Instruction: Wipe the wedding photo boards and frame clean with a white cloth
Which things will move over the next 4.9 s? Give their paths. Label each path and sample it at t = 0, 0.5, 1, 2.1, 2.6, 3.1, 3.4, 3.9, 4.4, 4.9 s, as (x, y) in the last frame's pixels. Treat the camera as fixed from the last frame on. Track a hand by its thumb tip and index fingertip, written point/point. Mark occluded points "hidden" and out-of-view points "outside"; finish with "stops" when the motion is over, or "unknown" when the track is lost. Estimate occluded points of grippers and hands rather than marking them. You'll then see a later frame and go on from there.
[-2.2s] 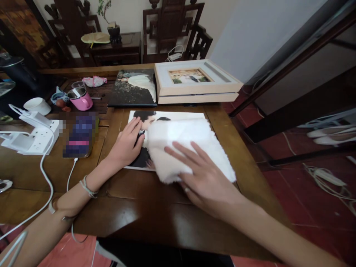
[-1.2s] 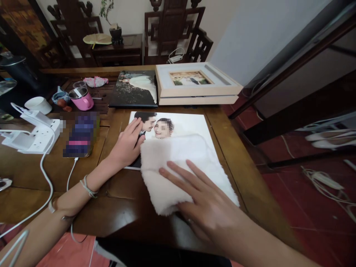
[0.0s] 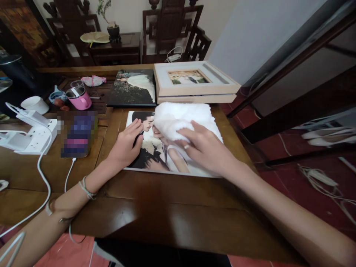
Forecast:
white fluffy cloth: (186, 126) (179, 121) (201, 144) (198, 147) (201, 123) (197, 140) (195, 127) (196, 150) (193, 131) (187, 135)
left hand: (142, 136)/(147, 126) (148, 138)/(152, 128) (147, 128)/(150, 118) (136, 125)/(141, 114) (138, 135)/(142, 124) (140, 128)/(144, 117) unknown
right hand: (184, 142)/(176, 146) (175, 131)/(169, 133) (201, 167)/(197, 176) (206, 174)/(204, 184) (197, 143)/(197, 147) (198, 164)/(195, 172) (192, 144)/(189, 148) (199, 173)/(196, 184) (190, 151)/(185, 157) (190, 155)/(185, 163)

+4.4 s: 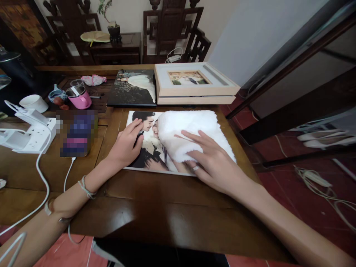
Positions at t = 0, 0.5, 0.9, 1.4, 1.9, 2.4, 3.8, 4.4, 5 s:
white fluffy cloth: (194, 137) (187, 142) (193, 132) (189, 136) (196, 133) (189, 146) (198, 133) (191, 140) (193, 140)
right hand: (190, 159)/(184, 165) (189, 164)/(184, 172) (187, 153)/(182, 157) (190, 159)/(185, 165) (190, 154)/(188, 159) (191, 171)/(188, 181) (191, 155)/(188, 161) (191, 164)/(187, 173) (190, 163)/(188, 173)

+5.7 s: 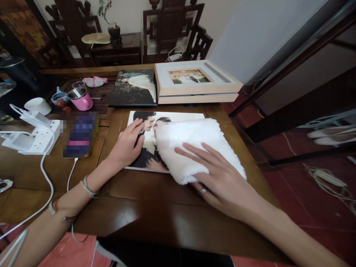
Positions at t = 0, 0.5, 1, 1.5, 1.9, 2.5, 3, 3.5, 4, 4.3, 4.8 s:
white fluffy cloth: (196, 150) (196, 151) (195, 143) (193, 160) (192, 145) (192, 149) (201, 142) (194, 153) (199, 152) (197, 158) (201, 151)
right hand: (193, 177)/(192, 186) (191, 179)/(193, 189) (196, 167)/(194, 175) (195, 189)/(198, 203) (194, 172)/(190, 180) (195, 177)/(192, 186) (196, 166)/(193, 173) (199, 178)/(193, 188) (197, 178)/(196, 189) (202, 183)/(200, 195) (197, 177)/(197, 188)

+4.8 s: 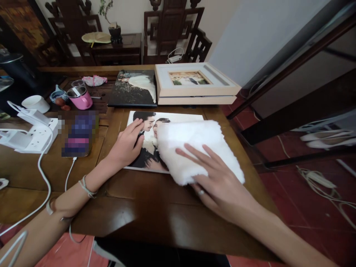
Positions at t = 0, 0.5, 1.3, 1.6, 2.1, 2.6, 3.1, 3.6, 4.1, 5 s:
white fluffy cloth: (197, 151) (189, 147) (188, 148) (197, 137) (191, 165) (203, 132) (194, 155) (200, 144) (192, 147) (197, 137)
left hand: (142, 136)/(146, 124) (141, 138)/(145, 125) (139, 138)/(143, 125) (139, 141)/(144, 128) (142, 133)/(146, 122) (138, 143)/(142, 130) (143, 135)/(145, 124) (141, 138)/(144, 126) (140, 137)/(143, 125) (140, 141)/(144, 129)
right hand: (193, 179)/(193, 190) (193, 172)/(188, 181) (193, 172)/(188, 181) (191, 159)/(188, 164) (198, 197)/(195, 212) (196, 153)/(193, 156) (197, 181)/(195, 193) (194, 167)/(192, 174) (196, 173)/(193, 182) (194, 158)/(190, 163)

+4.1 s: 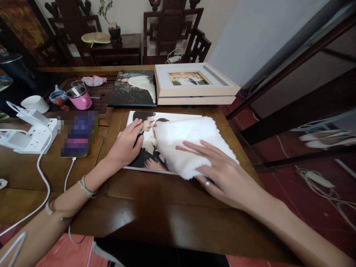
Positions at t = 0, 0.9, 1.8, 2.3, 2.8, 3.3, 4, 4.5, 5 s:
white fluffy cloth: (193, 145) (198, 136) (200, 135) (204, 136) (202, 132) (199, 159) (201, 139) (198, 147) (192, 156)
right hand: (197, 171)/(194, 180) (196, 157)/(192, 161) (197, 155)/(193, 158) (195, 161)/(193, 166) (201, 155)/(202, 160) (203, 186)/(198, 199) (195, 162)/(196, 169) (196, 170)/(193, 180) (200, 184)/(195, 195)

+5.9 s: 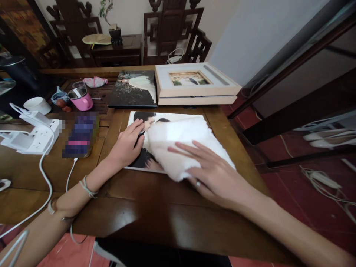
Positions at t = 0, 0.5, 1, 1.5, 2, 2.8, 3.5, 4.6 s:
white fluffy cloth: (187, 147) (188, 144) (184, 134) (187, 153) (185, 132) (181, 137) (197, 130) (189, 134)
left hand: (143, 136)/(146, 125) (143, 137)/(148, 125) (143, 142)/(146, 129) (145, 136)/(149, 124) (145, 139)/(149, 128) (144, 140)/(148, 131) (141, 144)/(144, 132) (146, 143)/(148, 131)
right hand: (190, 172)/(183, 180) (183, 172)/(178, 177) (179, 152)/(171, 152) (182, 180)/(174, 182) (177, 151)/(169, 148) (183, 157)/(172, 160) (195, 148)/(188, 150) (187, 153)/(179, 157)

